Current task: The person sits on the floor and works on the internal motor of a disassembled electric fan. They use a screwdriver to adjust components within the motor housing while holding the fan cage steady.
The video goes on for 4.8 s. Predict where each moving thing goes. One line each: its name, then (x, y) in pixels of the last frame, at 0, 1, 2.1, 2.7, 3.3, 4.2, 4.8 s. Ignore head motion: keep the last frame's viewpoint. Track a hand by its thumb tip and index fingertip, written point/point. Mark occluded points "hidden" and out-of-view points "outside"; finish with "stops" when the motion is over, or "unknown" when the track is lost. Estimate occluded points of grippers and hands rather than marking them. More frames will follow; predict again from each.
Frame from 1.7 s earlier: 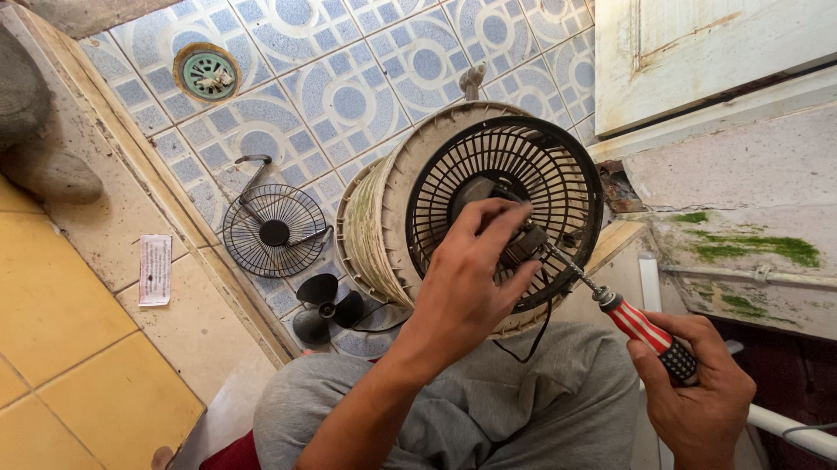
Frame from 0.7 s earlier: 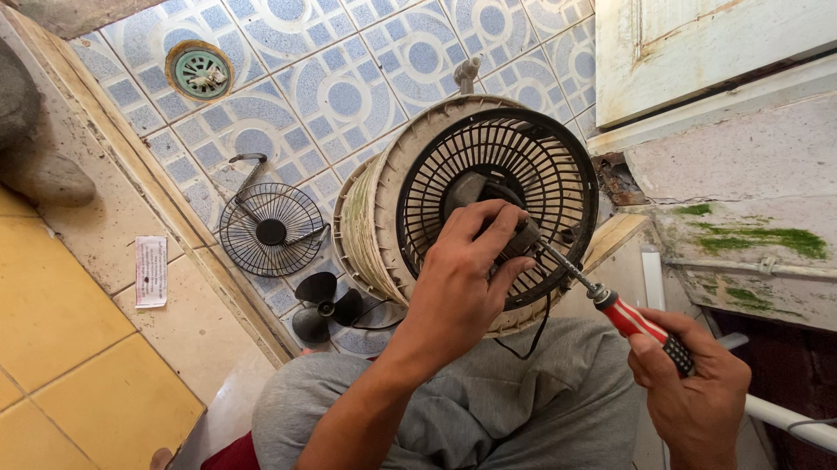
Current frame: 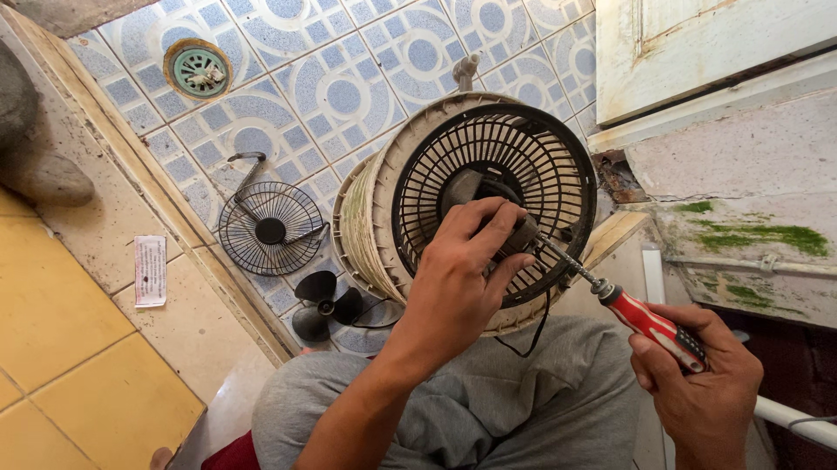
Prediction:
right hand: (637, 334)/(647, 312) (634, 328)/(649, 295) (638, 341)/(650, 311) (658, 324)/(652, 300) (647, 330)/(662, 312) (686, 314)/(653, 304) (661, 333)/(651, 312)

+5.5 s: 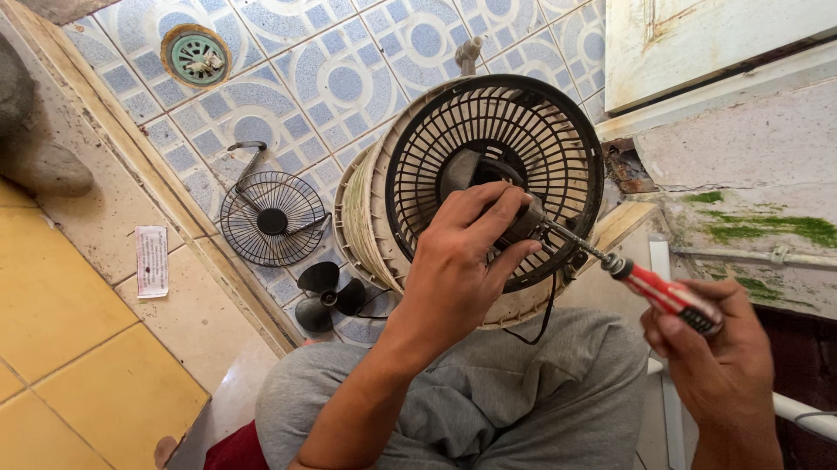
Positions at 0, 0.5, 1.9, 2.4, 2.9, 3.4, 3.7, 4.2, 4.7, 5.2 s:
screwdriver with American flag handle: (637, 278) (637, 278) (638, 279) (640, 276) (647, 266) (653, 262) (645, 262) (642, 262) (641, 261) (633, 265)
right hand: (665, 320)/(669, 295) (685, 303)/(662, 296) (710, 309)/(680, 291) (705, 306)/(690, 309) (700, 299)/(698, 280) (719, 279)/(695, 287) (718, 274)/(678, 292) (686, 287)/(673, 275) (681, 293)/(677, 275) (684, 288)/(653, 278)

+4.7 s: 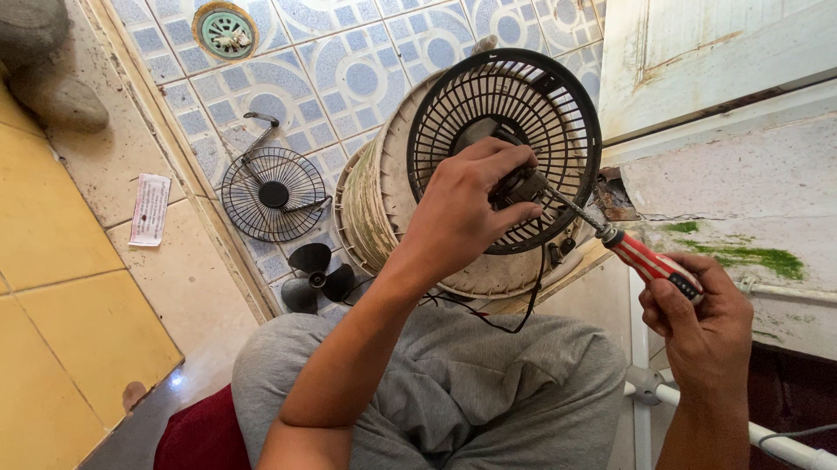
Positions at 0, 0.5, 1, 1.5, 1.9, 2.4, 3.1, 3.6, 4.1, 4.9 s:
left hand: (541, 213)/(533, 154) (540, 208)/(531, 150) (535, 206)/(527, 160) (537, 213)/(526, 167) (536, 207)/(529, 163) (535, 198)/(522, 156) (538, 191)/(522, 162) (534, 195)/(518, 163) (534, 196)/(521, 166) (539, 194)/(526, 164)
right hand: (661, 278)/(658, 263) (664, 274)/(636, 268) (646, 279)/(665, 258) (654, 272)/(673, 260) (654, 272)/(659, 263) (653, 273)/(645, 254) (641, 280)/(659, 256) (663, 267)/(649, 259) (646, 265)/(659, 242) (677, 260)/(661, 256)

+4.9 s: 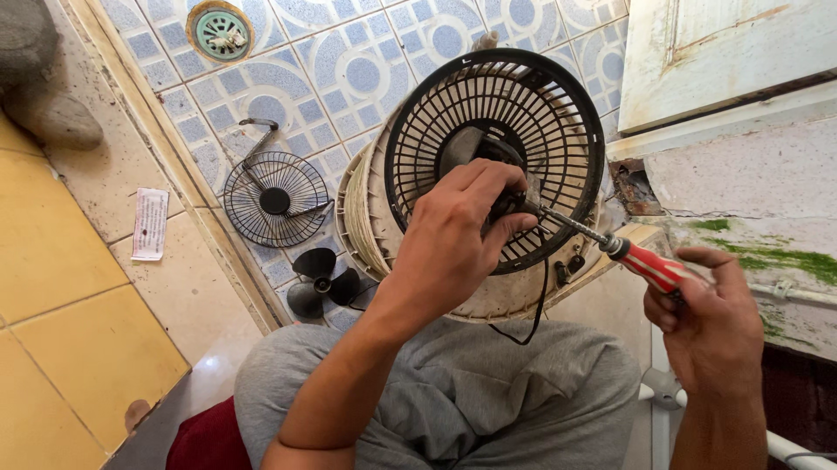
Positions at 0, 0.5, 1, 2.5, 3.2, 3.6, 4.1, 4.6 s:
screwdriver with American flag handle: (634, 258) (639, 252) (635, 255) (620, 289) (615, 292) (611, 288) stops
left hand: (534, 218)/(520, 185) (532, 220)/(518, 184) (535, 219)/(520, 185) (512, 191)/(489, 155) (513, 191)/(491, 169) stops
right hand: (694, 280)/(676, 274) (697, 281)/(694, 272) (721, 262)/(679, 270) (638, 319)/(667, 290) (629, 320)/(653, 303) (632, 322)/(640, 291) (630, 316)/(647, 288) (668, 309)/(630, 296)

